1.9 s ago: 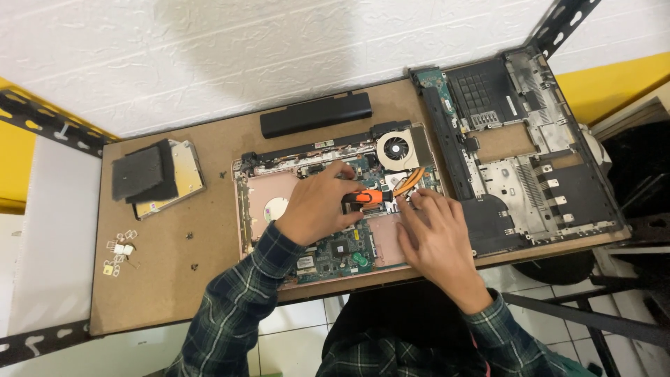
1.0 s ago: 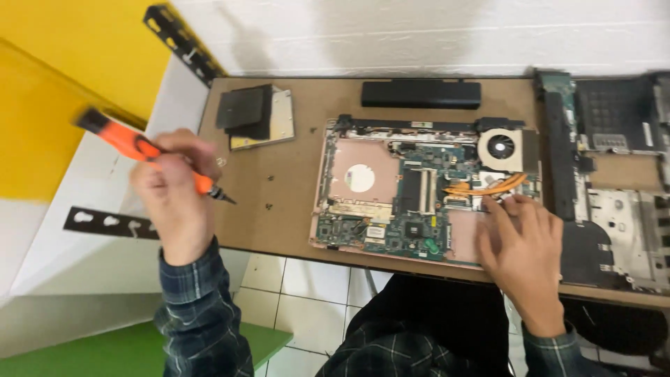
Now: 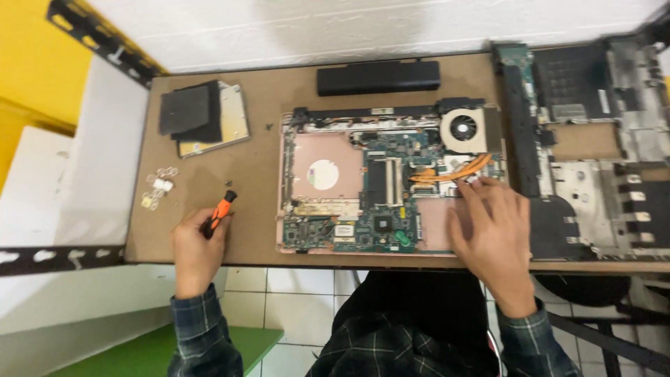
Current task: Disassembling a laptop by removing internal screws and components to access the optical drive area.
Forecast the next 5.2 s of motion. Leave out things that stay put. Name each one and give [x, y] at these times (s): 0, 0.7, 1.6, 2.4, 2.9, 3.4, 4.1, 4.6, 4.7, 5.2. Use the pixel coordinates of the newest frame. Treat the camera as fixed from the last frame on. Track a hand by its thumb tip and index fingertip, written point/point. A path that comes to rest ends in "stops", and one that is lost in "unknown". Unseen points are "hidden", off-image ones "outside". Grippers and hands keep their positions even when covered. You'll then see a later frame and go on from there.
orange and black screwdriver: [220, 213] [212, 213] [199, 211] [215, 208] [214, 209] [211, 213] [204, 213] [213, 211] stops
left hand: [228, 219]/[224, 214] [220, 217]/[218, 211] [215, 214]/[214, 210] [218, 216]/[218, 215] [220, 215]/[214, 207] [220, 210]/[215, 216] [208, 210]/[207, 216] [212, 211]/[215, 209] stops

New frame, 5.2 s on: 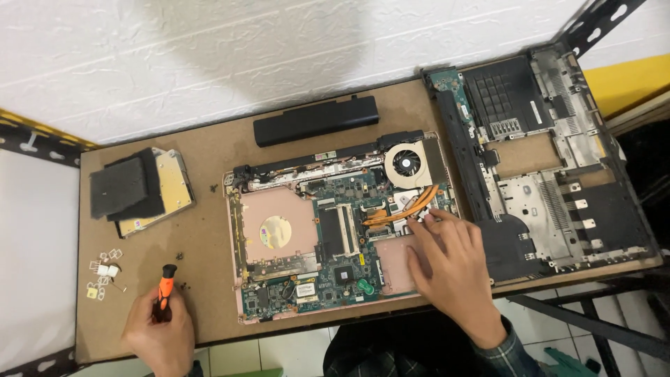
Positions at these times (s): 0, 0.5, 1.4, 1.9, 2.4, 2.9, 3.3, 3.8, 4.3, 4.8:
orange and black screwdriver: [164, 292] [110, 304] [152, 296] [155, 292] [157, 292] [147, 292] [144, 289] [148, 287] stops
left hand: [165, 293]/[169, 293] [135, 300]/[119, 297] [185, 298]/[180, 286] [182, 294]/[182, 291] [181, 298]/[179, 295] [161, 297]/[160, 291] [159, 289]/[159, 284] [184, 290]/[184, 283] [169, 301]/[174, 287] [182, 298]/[182, 281]

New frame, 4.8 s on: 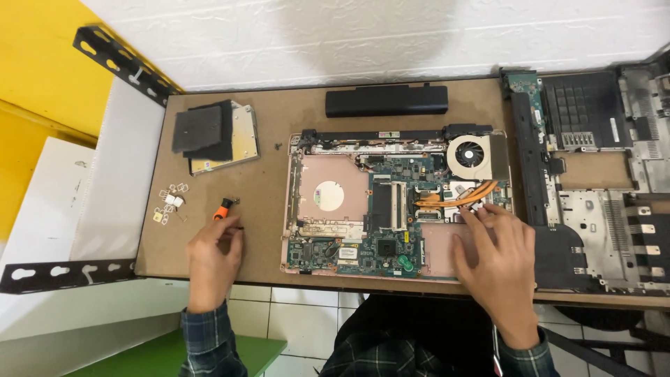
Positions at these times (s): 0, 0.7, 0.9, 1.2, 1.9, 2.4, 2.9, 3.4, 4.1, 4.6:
orange and black screwdriver: [220, 215] [216, 188] [215, 186] [211, 190] [196, 214] stops
left hand: [236, 234]/[239, 219] [237, 202]/[241, 197] [237, 200]/[241, 195] [234, 203]/[239, 199] [239, 231]/[244, 223] [235, 232]/[224, 204] [240, 230]/[239, 215] [229, 228]/[235, 219] [231, 228]/[231, 220] [244, 233]/[246, 228]

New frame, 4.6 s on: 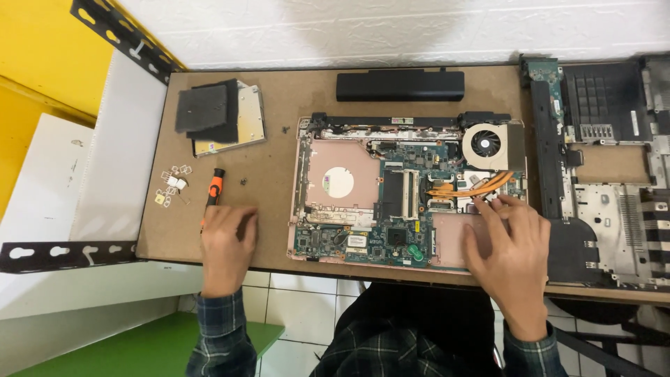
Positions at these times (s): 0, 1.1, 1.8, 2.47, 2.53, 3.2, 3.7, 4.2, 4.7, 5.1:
left hand: [252, 217]/[254, 212] [244, 214]/[244, 203] [243, 216]/[234, 203] [257, 216]/[251, 204] [256, 214]/[252, 204] [233, 214]/[216, 201] [242, 213]/[237, 201] [253, 214]/[248, 205] [240, 212]/[235, 202] [241, 212]/[241, 204]
right hand: [469, 224]/[479, 203] [469, 224]/[479, 204] [471, 222]/[479, 203] [470, 224]/[480, 203] [470, 225]/[480, 203] [471, 223]/[480, 202] [471, 224]/[481, 203] [478, 222]/[487, 201] [481, 223]/[491, 202] [536, 216]/[544, 193]

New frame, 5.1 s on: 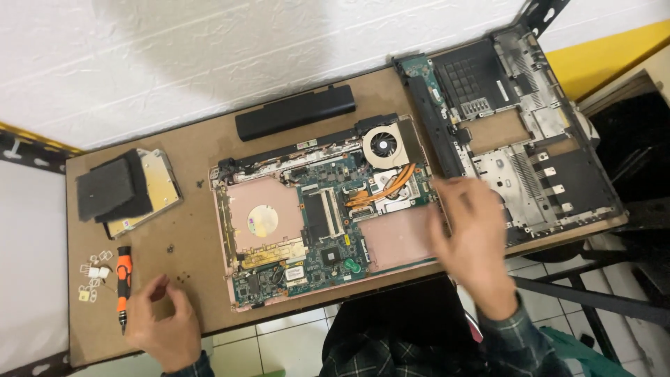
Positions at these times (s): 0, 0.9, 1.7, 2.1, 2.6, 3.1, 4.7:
black laptop bottom cover: [507, 142] [515, 136] [499, 144] [491, 150] [497, 146] [497, 148] [504, 148]
left hand: [164, 284]/[162, 276] [177, 274]/[167, 269] [175, 276]/[173, 271] [168, 280]/[164, 275] [165, 280]/[167, 278] [179, 278]/[174, 273] [210, 296]/[204, 283]
right hand: [431, 203]/[432, 181] [469, 161]/[481, 145] [449, 191]/[458, 167] [538, 156]/[597, 147] [534, 158]/[596, 140] [535, 162]/[594, 146] [550, 161]/[591, 149]

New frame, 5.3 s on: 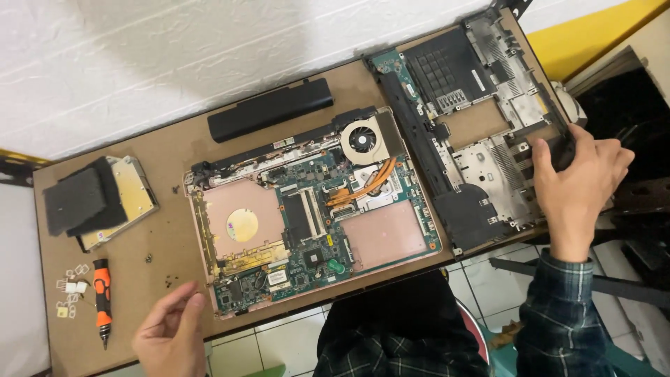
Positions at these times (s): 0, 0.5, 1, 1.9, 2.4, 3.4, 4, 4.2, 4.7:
left hand: [200, 296]/[189, 284] [277, 289]/[274, 283] [340, 304]/[349, 299] [336, 300]/[342, 301] [330, 304]/[332, 314] [329, 300]/[334, 307] [197, 290]/[199, 289] [152, 287]/[155, 288] [108, 298]/[97, 296]
right hand: [535, 140]/[574, 127] [551, 153]/[568, 138] [349, 306]/[344, 299] [348, 299]/[350, 299] [343, 306]/[344, 302] [340, 302]/[345, 300] [359, 279]/[364, 273] [364, 258]/[364, 252] [357, 252]/[357, 246]

